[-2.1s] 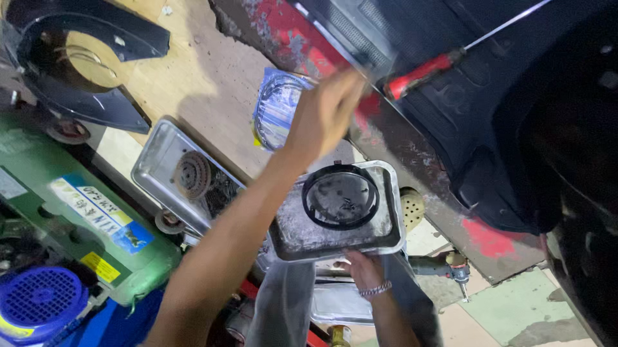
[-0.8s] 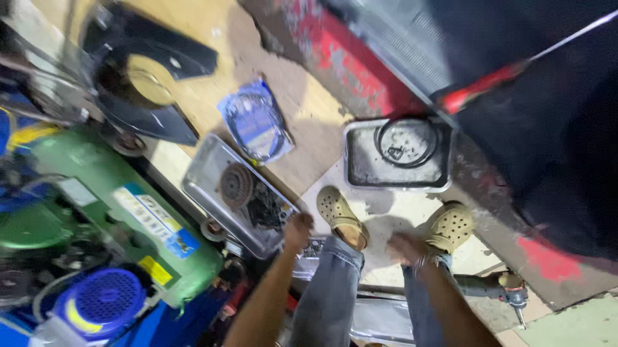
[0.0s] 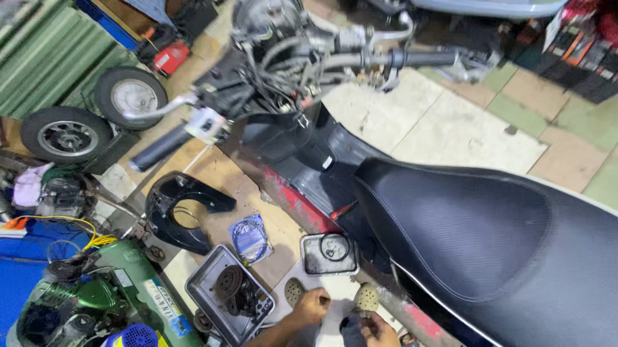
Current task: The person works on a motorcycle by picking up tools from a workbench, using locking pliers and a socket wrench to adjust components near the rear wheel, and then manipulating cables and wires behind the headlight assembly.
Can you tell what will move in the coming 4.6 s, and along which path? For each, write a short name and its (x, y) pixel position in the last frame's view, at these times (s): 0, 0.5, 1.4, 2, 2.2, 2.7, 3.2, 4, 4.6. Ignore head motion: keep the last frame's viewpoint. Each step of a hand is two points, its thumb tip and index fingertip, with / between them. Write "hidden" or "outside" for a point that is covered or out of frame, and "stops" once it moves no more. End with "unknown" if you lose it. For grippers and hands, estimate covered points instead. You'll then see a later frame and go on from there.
left hand: (334, 300)/(331, 297) (325, 302)/(321, 293) outside outside outside outside outside outside (535, 294)/(526, 294)
right hand: (359, 323)/(360, 309) (349, 315)/(346, 295) outside outside outside outside outside outside (537, 293)/(520, 281)

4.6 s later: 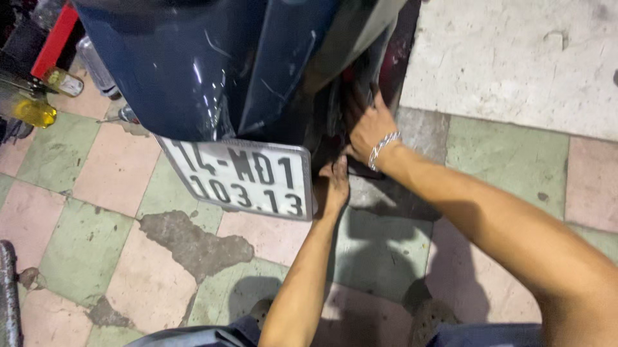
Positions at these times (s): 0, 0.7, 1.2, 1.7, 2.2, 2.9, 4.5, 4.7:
left hand: (345, 156)/(341, 162) (355, 158)/(353, 155) (346, 159)/(342, 152) (343, 157)/(342, 156) (347, 150)/(346, 150) (339, 158)/(349, 161) unknown
right hand: (348, 152)/(353, 115) (353, 151)/(364, 137) (342, 144)/(344, 108) (361, 141)/(362, 141) (348, 128)/(351, 142) (344, 142)/(344, 136) unknown

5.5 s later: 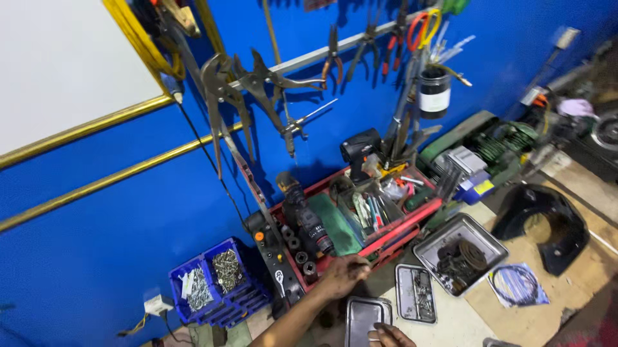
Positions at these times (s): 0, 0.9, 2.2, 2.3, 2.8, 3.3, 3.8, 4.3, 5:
silver locking pliers: (266, 87) (262, 78) (449, 305) (448, 306) (462, 311) (465, 309) (468, 309) (475, 315) (422, 329)
left hand: (368, 268)/(368, 265) (281, 107)/(272, 102) outside outside outside outside outside outside (428, 300)/(433, 305)
right hand: (378, 324)/(373, 317) (377, 327)/(372, 323) (445, 302)/(441, 317) (440, 303)/(437, 314) (454, 307)/(451, 322) (451, 310)/(450, 323) (453, 311)/(448, 314) (461, 313)/(458, 320) outside

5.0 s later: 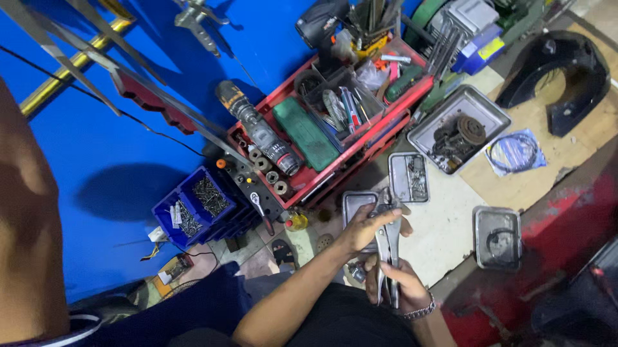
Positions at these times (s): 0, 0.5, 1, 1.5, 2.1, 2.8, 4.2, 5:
silver locking pliers: (388, 241) (418, 222) (393, 223) (405, 243) (442, 240) (419, 222) (414, 231) (428, 237)
orange and black cordless impact driver: (237, 104) (237, 104) (233, 97) (248, 79) (318, 104) (376, 219) (376, 213) (388, 219)
metal air blow gun with long nozzle: (195, 17) (195, 17) (195, 17) (195, 17) hidden hidden (203, 59) (191, 16)
left hand: (395, 212)/(404, 213) (359, 205)/(366, 205) (255, 93)/(219, 103) (257, 96)/(237, 67) (317, 147)/(315, 89) (388, 194)/(375, 155) (220, 52)/(196, 46) (202, 3)/outside
right hand: (383, 263)/(367, 267) (393, 246)/(386, 223) (372, 272)/(363, 239) (382, 267)/(378, 257) (414, 233)/(410, 232) (384, 236)/(376, 218) (388, 236)/(375, 219) (398, 238)/(390, 217)

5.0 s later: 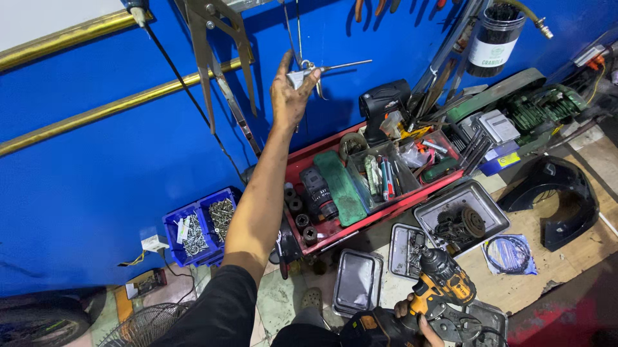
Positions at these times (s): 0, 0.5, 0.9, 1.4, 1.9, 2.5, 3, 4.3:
silver locking pliers: (452, 325) (450, 326) (452, 332) (500, 314) (469, 271) (493, 285) (529, 284) (583, 315)
orange and black cordless impact driver: (420, 297) (420, 295) (423, 306) (487, 278) (372, 230) (324, 186) (341, 188) (341, 188)
metal air blow gun with long nozzle: (303, 77) (293, 88) (299, 81) stops
left hand: (320, 72)/(289, 52) (303, 83)/(298, 73) (314, 99)/(296, 91) (488, 334)/(469, 292) (380, 248)/(377, 236) (345, 192)/(328, 189) (432, 206)/(428, 201) (496, 184)/(486, 156)
right hand: (422, 319)/(413, 294) (420, 316)/(407, 296) (423, 320)/(414, 302) (473, 303)/(469, 294) (451, 266)/(439, 270) (491, 285)/(468, 284) (522, 282)/(506, 286) (574, 309)/(549, 305)

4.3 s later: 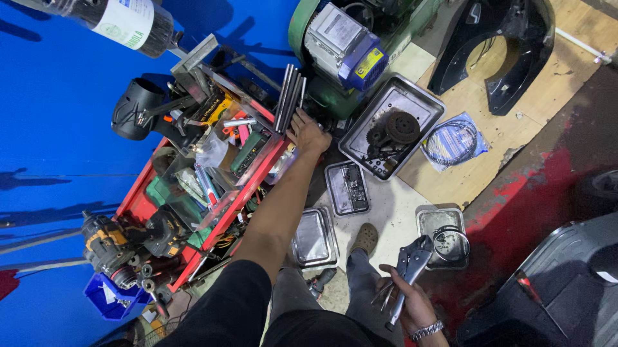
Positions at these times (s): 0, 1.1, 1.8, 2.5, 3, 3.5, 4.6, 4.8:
silver locking pliers: (409, 272) (391, 283) outside outside outside outside outside outside
T-handle socket wrench: hidden (179, 180) outside outside outside outside outside outside
left hand: (324, 132)/(295, 108) (195, 207)/(191, 196) outside outside outside outside outside outside
right hand: (394, 272)/(380, 269) (372, 290)/(367, 285) outside outside outside outside outside outside

